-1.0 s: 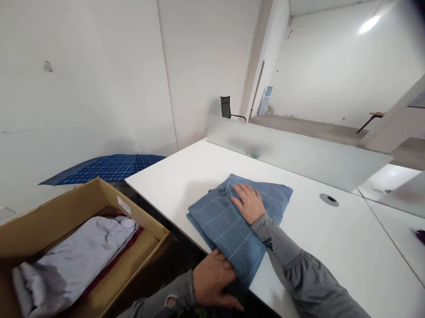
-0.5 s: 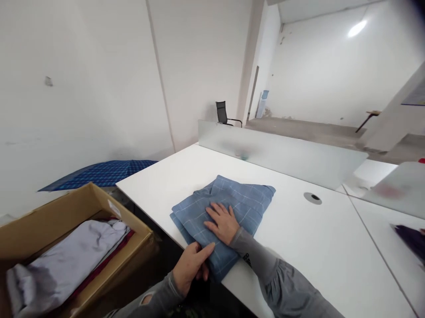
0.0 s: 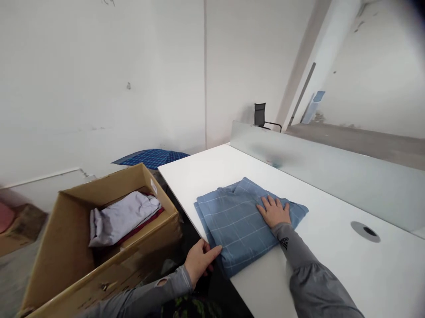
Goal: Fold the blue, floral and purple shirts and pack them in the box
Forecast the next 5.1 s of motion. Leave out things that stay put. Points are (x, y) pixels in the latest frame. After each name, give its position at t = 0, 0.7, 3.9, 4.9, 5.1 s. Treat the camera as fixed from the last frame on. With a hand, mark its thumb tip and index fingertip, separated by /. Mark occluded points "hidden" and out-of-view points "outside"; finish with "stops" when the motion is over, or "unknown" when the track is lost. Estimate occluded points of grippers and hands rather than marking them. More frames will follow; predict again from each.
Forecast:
blue checked shirt: (244, 223) (227, 234) hidden hidden (145, 205)
black floral shirt: hidden hidden outside (264, 251) (266, 264)
left hand: (225, 245)/(211, 252) (190, 234)/(195, 224) (258, 224)/(260, 219) (249, 193)/(248, 193) (245, 194)/(242, 193)
right hand: (259, 204)/(262, 197) (265, 230)/(270, 222) outside/(405, 297) (336, 286)/(332, 280) (260, 298)/(268, 268)

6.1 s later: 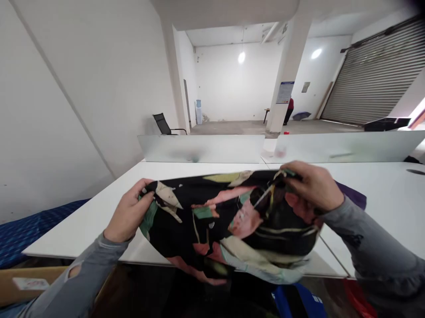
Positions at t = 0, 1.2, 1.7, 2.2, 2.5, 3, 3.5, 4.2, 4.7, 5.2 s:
black floral shirt: (229, 225) (217, 216) (222, 216) (244, 224) (243, 225) (236, 234) (234, 231) (237, 235) (237, 233) (234, 219)
right hand: (284, 179)/(280, 175) (247, 208)/(244, 201) (285, 215)/(280, 218) (277, 211)/(275, 207) (263, 222)/(262, 225) (268, 233)/(267, 231) (284, 186)/(284, 189) (268, 201)/(268, 199) (255, 187)/(254, 190) (253, 166)/(253, 166)

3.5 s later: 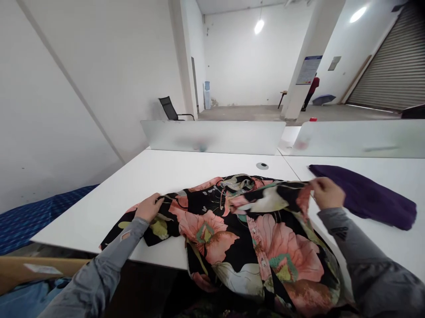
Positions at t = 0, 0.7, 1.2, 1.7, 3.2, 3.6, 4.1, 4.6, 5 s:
black floral shirt: (244, 235) (248, 238) (247, 235) (244, 218) (236, 221) (234, 216) (233, 216) (225, 217) (226, 212)
left hand: (163, 200)/(162, 202) (229, 195)/(229, 187) (228, 182)/(226, 182) unknown
right hand: (308, 186)/(307, 189) (286, 202)/(285, 199) (269, 184)/(268, 187) (270, 160)/(270, 160) (270, 196)/(265, 194) (242, 171)/(243, 166) (239, 176)/(246, 175) (239, 176)/(241, 173) (277, 256)/(272, 236)

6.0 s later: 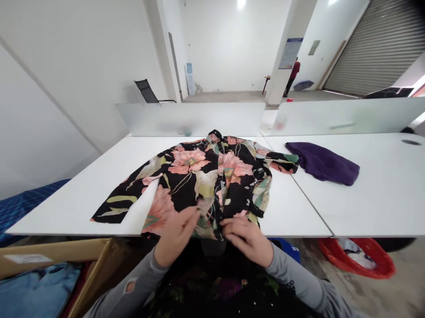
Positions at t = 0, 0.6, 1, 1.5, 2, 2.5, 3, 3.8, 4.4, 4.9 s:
black floral shirt: (211, 184) (213, 187) (214, 188) (213, 186) (213, 187) (215, 187) (218, 190) (220, 194) (218, 188) (221, 185)
left hand: (198, 214)/(203, 220) (219, 242)/(233, 229) (219, 245)/(233, 232) (216, 226)/(224, 217) (216, 228)/(224, 219) (220, 238)/(229, 232) (168, 223)/(174, 210) (208, 196)/(209, 187) (245, 174)/(246, 165) (274, 165)/(266, 155)
right hand: (229, 237)/(226, 238) (279, 205)/(273, 199) (296, 209)/(299, 200) (261, 242)/(264, 209) (286, 208)/(285, 200) (328, 224)/(327, 217) (312, 225)/(304, 210) (301, 212)/(302, 210) (308, 149)/(305, 144) (293, 152)/(289, 148)

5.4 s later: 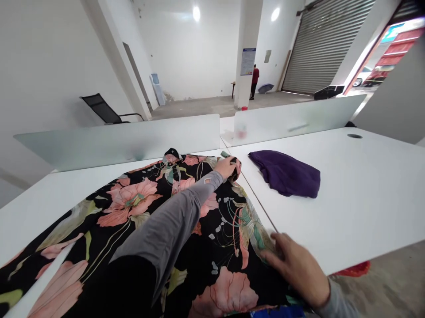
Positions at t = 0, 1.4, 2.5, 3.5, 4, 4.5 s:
black floral shirt: (169, 234) (170, 230) (169, 233) (166, 223) (159, 227) (159, 232)
right hand: (263, 245)/(267, 236) (201, 211)/(202, 198) (201, 210)/(201, 196) unknown

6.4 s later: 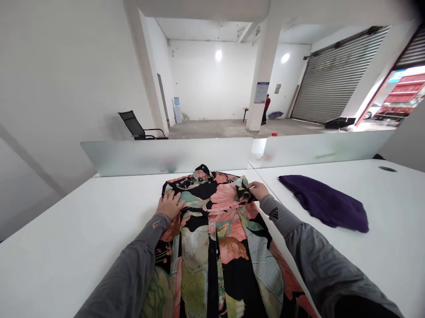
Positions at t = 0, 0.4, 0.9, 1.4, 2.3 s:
black floral shirt: (211, 240) (209, 241) (207, 242) (205, 242) (205, 257)
left hand: (182, 202)/(181, 193) (173, 197)/(173, 191) (168, 197)/(169, 191) (167, 195)/(169, 188) (159, 291)/(165, 262)

